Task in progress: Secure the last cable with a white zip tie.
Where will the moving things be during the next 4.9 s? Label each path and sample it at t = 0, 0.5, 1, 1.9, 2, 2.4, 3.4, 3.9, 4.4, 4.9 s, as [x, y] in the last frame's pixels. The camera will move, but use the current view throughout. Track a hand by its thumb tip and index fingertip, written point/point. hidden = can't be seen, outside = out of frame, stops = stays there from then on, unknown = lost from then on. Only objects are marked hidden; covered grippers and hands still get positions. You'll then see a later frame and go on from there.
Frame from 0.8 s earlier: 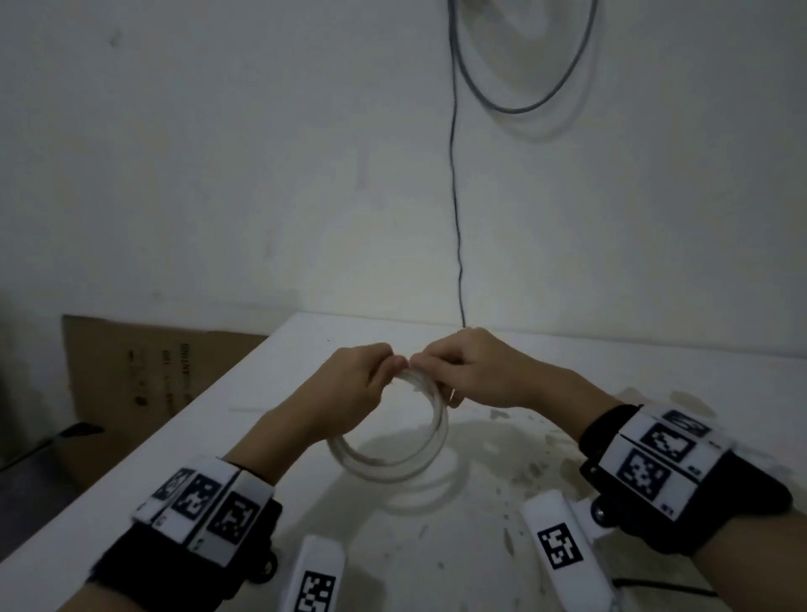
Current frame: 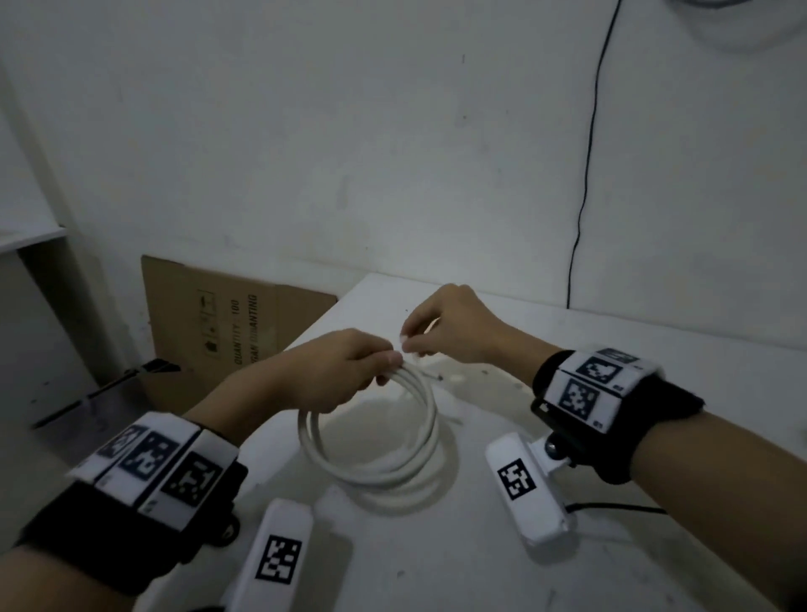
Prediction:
coiled white cable: [368, 421] [553, 417] [699, 424] [661, 407] [660, 408] [658, 407] [693, 408] [729, 434] outside outside
white zip tie: hidden [583, 348] [727, 347] [690, 346] [691, 348] [694, 351] [729, 350] [789, 396] outside outside
left hand: [403, 349]/[385, 384] [584, 335]/[555, 374] [696, 338]/[690, 380] [683, 332]/[660, 357] [684, 333]/[661, 359] [695, 348]/[672, 368] [749, 363]/[731, 365] [790, 394]/[783, 396] outside outside
right hand: [405, 346]/[404, 342] [582, 337]/[579, 337] [761, 353]/[742, 312] [714, 340]/[707, 319] [711, 345]/[704, 328] [716, 349]/[701, 332] [764, 350]/[743, 351] [783, 353]/[775, 363] outside outside

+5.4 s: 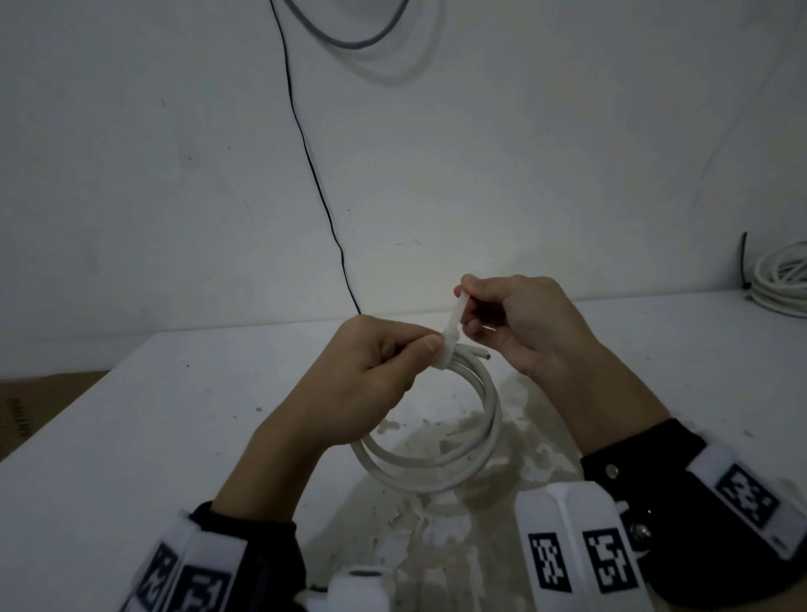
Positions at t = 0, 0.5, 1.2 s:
coiled white cable: [426, 420] [429, 447] [416, 414]
white zip tie: [450, 334] [462, 354] [441, 331]
left hand: [432, 332]/[458, 351] [451, 359]/[475, 378] [437, 319]/[454, 345]
right hand: [459, 284]/[458, 294] [448, 308]/[453, 297] [417, 292]/[415, 318]

